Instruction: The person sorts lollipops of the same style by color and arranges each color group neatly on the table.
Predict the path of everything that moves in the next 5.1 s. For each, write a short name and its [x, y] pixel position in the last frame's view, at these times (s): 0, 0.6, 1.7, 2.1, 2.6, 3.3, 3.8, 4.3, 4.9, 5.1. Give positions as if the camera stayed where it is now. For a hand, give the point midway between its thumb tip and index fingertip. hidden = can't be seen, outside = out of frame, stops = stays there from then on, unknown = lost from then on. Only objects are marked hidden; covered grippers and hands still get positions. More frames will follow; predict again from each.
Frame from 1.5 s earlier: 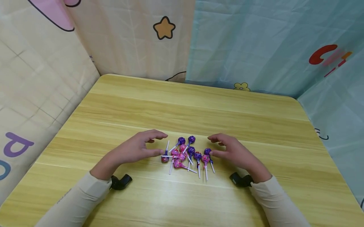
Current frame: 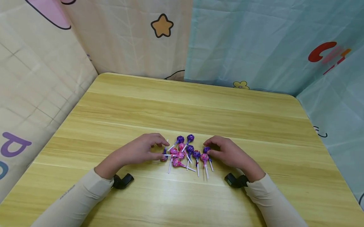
purple lollipop: [180, 141] [180, 141] [180, 141] [182, 140] [183, 141] [182, 139] [181, 137] [180, 132] [172, 121] [168, 116]
left hand: [166, 152] [167, 152] [179, 138] [181, 138] [182, 140] [181, 140] [181, 137] [180, 132] [171, 120] [167, 115]

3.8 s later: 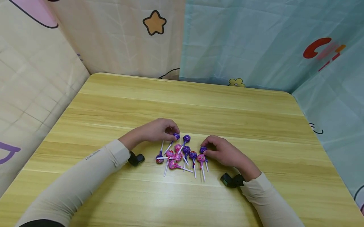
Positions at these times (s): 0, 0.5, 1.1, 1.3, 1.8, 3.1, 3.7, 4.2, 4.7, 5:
purple lollipop: [176, 137] [175, 133] [167, 122] [163, 117] [153, 104] [160, 100] stops
left hand: [176, 138] [175, 133] [166, 121] [161, 116] [152, 103] [159, 98] [162, 98] [162, 99] [161, 98] [165, 105]

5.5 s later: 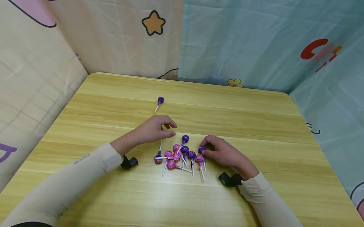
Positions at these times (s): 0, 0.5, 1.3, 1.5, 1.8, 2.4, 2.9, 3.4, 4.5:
purple lollipop: [202, 151] [202, 151] [202, 151] [203, 151] [202, 149] [200, 131] [196, 118] [188, 106] [170, 100]
left hand: [174, 131] [177, 145] [178, 150] stops
right hand: [200, 151] [201, 151] [200, 151] [200, 151] [201, 148] [199, 130] [194, 116] [187, 104] [168, 98]

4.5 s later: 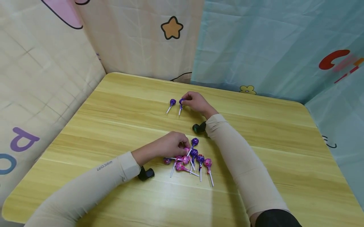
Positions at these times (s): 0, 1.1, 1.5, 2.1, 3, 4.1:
right hand: [180, 101] [178, 101] [177, 101] [179, 100] [193, 112] [205, 153]

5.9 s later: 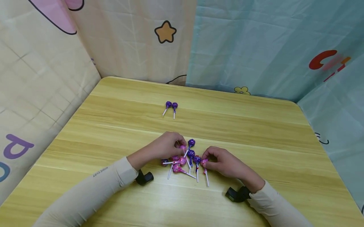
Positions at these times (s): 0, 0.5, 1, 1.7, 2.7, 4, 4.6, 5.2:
pink lollipop: [183, 149] [181, 139] [175, 132] [163, 123] [162, 122] hidden [162, 121] [162, 121]
left hand: [184, 151] [180, 140] [175, 131] [164, 123] [162, 120] [169, 132] [175, 154] [175, 159]

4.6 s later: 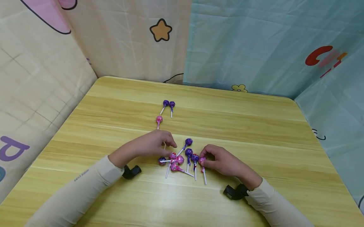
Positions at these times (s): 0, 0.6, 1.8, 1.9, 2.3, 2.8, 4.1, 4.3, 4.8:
pink lollipop: [173, 156] [173, 156] [172, 153] [172, 152] [171, 146] [173, 142] [172, 152] stops
pink lollipop: [202, 163] [202, 163] [202, 163] [202, 163] [202, 163] [202, 163] [202, 156] [202, 149] [193, 127]
left hand: [172, 153] [173, 158] [171, 155] [171, 154] [170, 148] [172, 143] [171, 154] stops

